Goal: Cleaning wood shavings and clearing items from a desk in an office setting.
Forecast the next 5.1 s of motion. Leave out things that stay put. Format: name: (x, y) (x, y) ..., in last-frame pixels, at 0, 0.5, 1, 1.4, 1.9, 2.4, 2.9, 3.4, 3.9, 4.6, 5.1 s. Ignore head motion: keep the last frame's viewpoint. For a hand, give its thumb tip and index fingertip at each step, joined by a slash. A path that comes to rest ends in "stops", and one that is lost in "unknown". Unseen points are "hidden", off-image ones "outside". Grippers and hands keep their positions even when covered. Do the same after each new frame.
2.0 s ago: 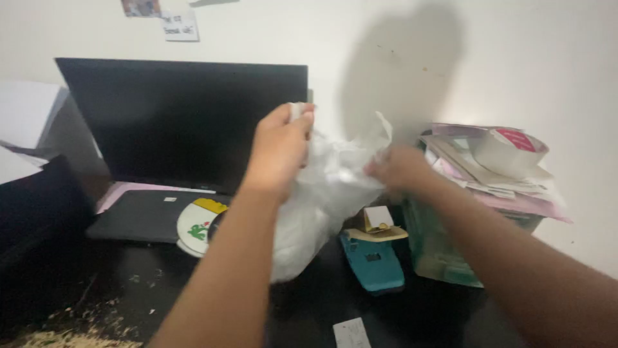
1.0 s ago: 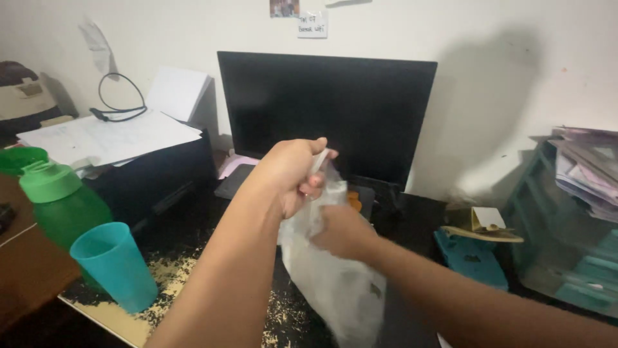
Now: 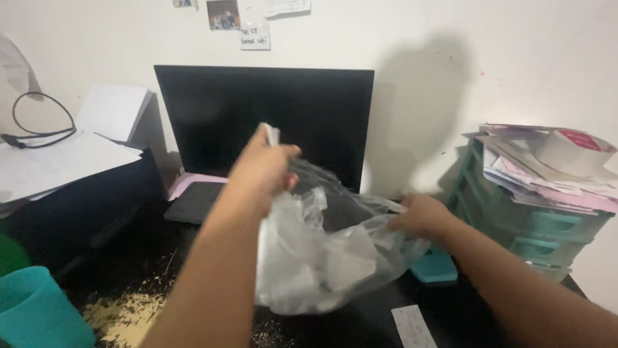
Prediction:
translucent white plastic bag: (323, 246) (348, 252) (271, 297) (256, 319) (254, 314) (284, 325) outside hidden hidden hidden outside
gold cardboard box: (423, 216) (422, 218) (410, 207) (391, 278) (353, 246) (304, 218) outside hidden hidden hidden outside
white paper slip: (413, 327) (413, 327) (413, 327) (413, 327) (413, 327) (386, 263) outside hidden hidden hidden outside
left hand: (296, 152)/(278, 133) (325, 206)/(322, 204) (244, 213)/(225, 179) (386, 269)/(333, 237) (376, 264)/(341, 252) (326, 224)/(293, 221) (109, 294)/(146, 298) unknown
right hand: (388, 228)/(401, 222) (412, 210)/(420, 206) (420, 200)/(429, 195) (400, 242)/(391, 244) (394, 302)/(413, 297) (394, 291)/(385, 282) outside/(133, 342) unknown

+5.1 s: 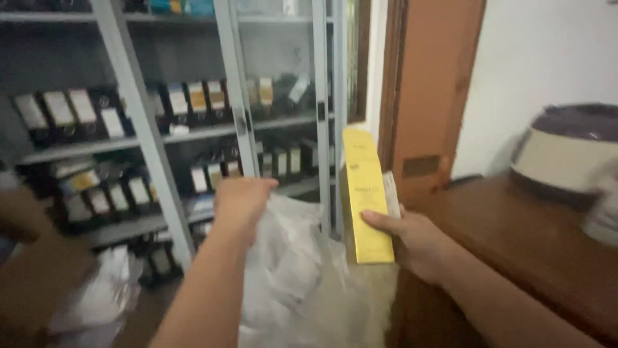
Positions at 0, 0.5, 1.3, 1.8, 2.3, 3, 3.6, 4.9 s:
translucent white plastic bag: (290, 276) (332, 151) (383, 132) (413, 129) (392, 132) (404, 144) (432, 144) (432, 108)
gold cardboard box: (367, 198) (369, 124) (433, 142) (462, 146) (441, 142) (444, 153) hidden hidden
black trash bag: hidden (451, 138) (451, 138) (451, 138) (454, 133) (458, 154) (452, 179) hidden
left hand: (272, 184)/(272, 185) (331, 115)/(330, 119) (377, 110)/(374, 116) (412, 117)/(416, 117) (425, 121)/(421, 131) (429, 137)/(425, 142) (442, 129)/(439, 134) (445, 53)/(455, 54)
right hand: (367, 213)/(358, 211) (372, 124)/(370, 134) (439, 137)/(432, 146) (468, 143)/(464, 144) (449, 130)/(448, 136) (454, 138)/(463, 150) (445, 141)/(451, 147) (464, 86)/(470, 84)

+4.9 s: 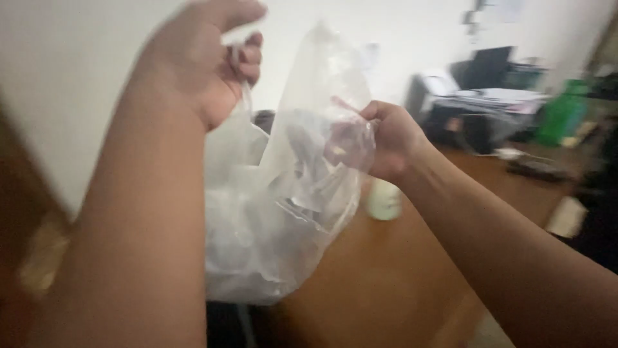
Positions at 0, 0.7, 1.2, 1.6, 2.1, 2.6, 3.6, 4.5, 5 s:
translucent white plastic bag: (280, 198) outside outside outside outside outside outside outside (594, 176)
left hand: (253, 22)/(261, 29) outside outside outside outside outside outside (615, 152)/(610, 155) (580, 173)/(577, 177)
right hand: (361, 117)/(333, 109) outside outside outside outside outside outside (604, 137)/(609, 140) (559, 168)/(557, 171)

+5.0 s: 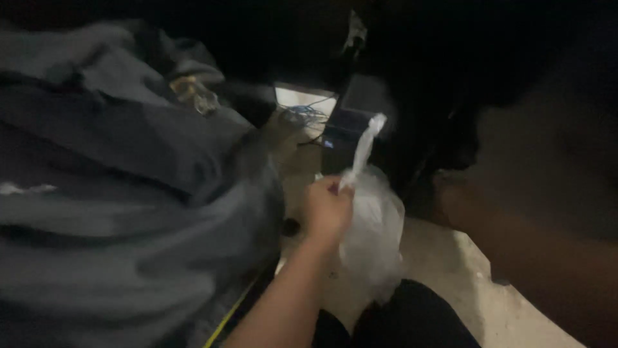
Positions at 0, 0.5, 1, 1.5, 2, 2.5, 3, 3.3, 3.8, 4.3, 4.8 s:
translucent white plastic bag: (369, 230) (366, 238) (498, 340) (512, 247) (560, 131) (550, 149) (512, 213) (512, 213) (512, 213) hidden hidden
black cabinet door: (521, 213) (564, 249) outside outside outside outside outside outside (588, 297) (553, 195) (574, 194)
small metal key: hidden (456, 294) (456, 294) (456, 294) (456, 294) (456, 294) (456, 294) (456, 294) (456, 294) (456, 294) (464, 191)
left hand: (351, 190)/(345, 193) (365, 185)/(359, 180) (501, 273)/(502, 256) (460, 261)/(452, 213) (381, 237)/(360, 214) (376, 229)/(355, 207) (449, 188)/(431, 156) (541, 120)/(539, 72) (574, 125)/(564, 63) (499, 133)/(479, 74) (465, 135)/(438, 85)
right hand: (429, 179)/(425, 186) (459, 290)/(468, 301) outside/(505, 304) (520, 281)/(514, 257) (613, 154)/(589, 149) (550, 130)/(527, 134) (556, 197)/(547, 179) outside outside (492, 169)/(512, 155) (469, 162)/(476, 166)

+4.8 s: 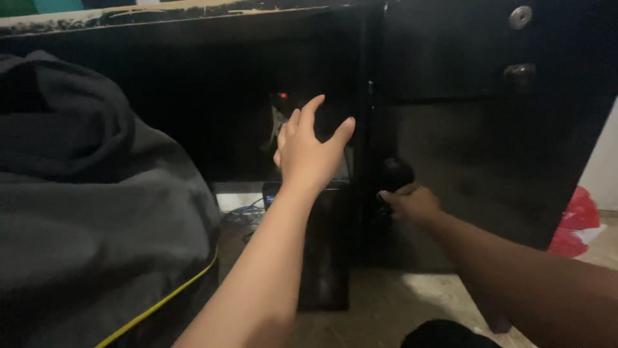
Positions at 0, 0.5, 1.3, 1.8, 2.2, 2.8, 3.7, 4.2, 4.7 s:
left hand: (351, 125)/(318, 97) (345, 130)/(312, 101) (345, 136)/(318, 120) (377, 132)/(354, 120) (382, 139)/(357, 131) outside outside unknown
right hand: (384, 190)/(394, 197) (371, 193)/(383, 200) (408, 183)/(399, 191) (522, 59)/(514, 84) (509, 78)/(506, 99) outside outside outside unknown

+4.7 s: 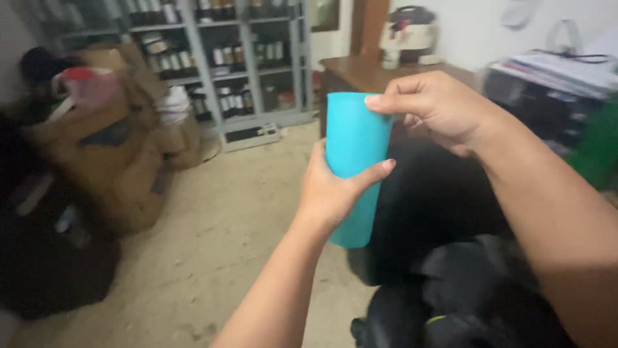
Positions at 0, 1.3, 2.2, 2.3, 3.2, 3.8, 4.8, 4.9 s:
teal plastic cup: (355, 166) (293, 30) (372, 40) stops
spray bottle with red trigger: (392, 48) (392, 48) (392, 48) (392, 48) (403, 53) (357, 40) (376, 54) (386, 54)
left hand: (391, 166)/(342, 143) (301, 30)/(295, 24) (344, 14)/(348, 16) (350, 13)/(353, 16) (366, 16)/(371, 18) (368, 31)/(384, 24) (394, 28)/(406, 31) (402, 31)/(414, 34)
right hand: (376, 100)/(390, 113) (288, 20)/(295, 24) (370, 40)/(386, 37) (372, 44)/(387, 41) (415, 35)/(419, 37) (375, 6)/(374, 10) (402, 46)/(414, 55) (411, 72)/(421, 80)

